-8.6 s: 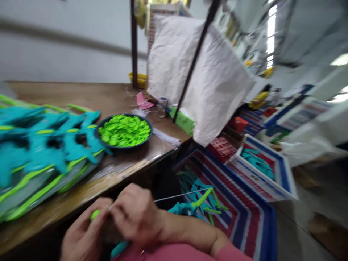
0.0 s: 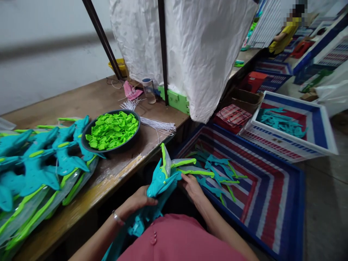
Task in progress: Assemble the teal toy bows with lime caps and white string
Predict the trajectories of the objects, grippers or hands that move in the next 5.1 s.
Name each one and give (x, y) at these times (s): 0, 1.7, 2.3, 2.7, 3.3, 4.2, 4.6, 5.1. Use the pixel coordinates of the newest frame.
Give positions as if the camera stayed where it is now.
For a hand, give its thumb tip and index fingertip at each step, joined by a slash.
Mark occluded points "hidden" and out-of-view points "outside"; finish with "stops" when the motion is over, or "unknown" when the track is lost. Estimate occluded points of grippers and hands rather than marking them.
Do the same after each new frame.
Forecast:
teal and lime toy bow: (146, 209) (164, 184) (156, 201) (121, 231) outside (26, 212) (70, 215) (79, 212)
bunch of teal toy bows: (152, 214) (175, 185) (161, 210) (132, 225) stops
lime plastic cap: hidden hidden hidden hidden hidden (94, 158) (92, 203) (104, 194)
right hand: (180, 173)/(180, 174) (185, 176)/(183, 184) (172, 218)/(171, 221) (156, 139)/(160, 142) (120, 136)/(122, 133) (89, 164)/(93, 151) (86, 208)/(92, 192) (108, 197)/(100, 195)

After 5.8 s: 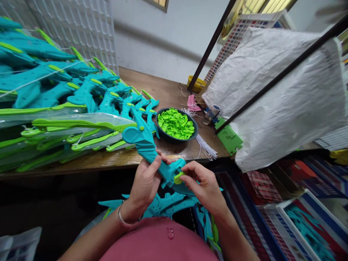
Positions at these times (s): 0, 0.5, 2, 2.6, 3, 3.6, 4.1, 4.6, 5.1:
teal and lime toy bow: (174, 172) (174, 174) (171, 169) (162, 169) (163, 197) (175, 237) (171, 242) (169, 248) (169, 247)
lime plastic cap: (178, 178) (177, 177) (171, 173) (161, 174) hidden hidden hidden hidden hidden
lime plastic cap: hidden hidden hidden hidden (176, 139) (183, 220) (175, 227) (174, 237) (174, 236)
left hand: (163, 153)/(161, 152) (163, 155)/(162, 154) (173, 173)/(167, 161) (160, 176)/(156, 161) (152, 197)/(159, 194) (169, 241)/(173, 238) (163, 242)/(165, 233) (158, 247)/(171, 235) (155, 251)/(176, 232)
right hand: (181, 175)/(179, 174) (180, 174)/(181, 177) (179, 158)/(175, 154) (169, 131)/(171, 127) (176, 139)/(177, 136) (188, 230)/(184, 222) (188, 251)/(178, 250) outside/(174, 255) outside/(175, 252)

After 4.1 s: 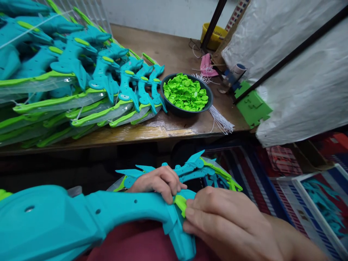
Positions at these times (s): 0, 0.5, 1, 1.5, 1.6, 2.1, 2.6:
teal and lime toy bow: (177, 217) (175, 223) (174, 222) (177, 214) (177, 213) (175, 202) (174, 170)
lime plastic cap: (181, 204) (180, 214) (180, 212) (182, 202) (181, 201) (178, 194) (174, 173)
left hand: (169, 216)/(171, 208) (163, 222)/(177, 211) (159, 225)/(183, 209) (165, 207)/(184, 202) (167, 206)/(183, 200) (175, 220)/(179, 197) (165, 169)/(170, 157)
right hand: (196, 231)/(184, 227) (189, 259)/(180, 231) outside/(182, 226) (179, 225)/(196, 215) (191, 221)/(198, 214) (176, 244)/(183, 201) (209, 128)/(212, 129)

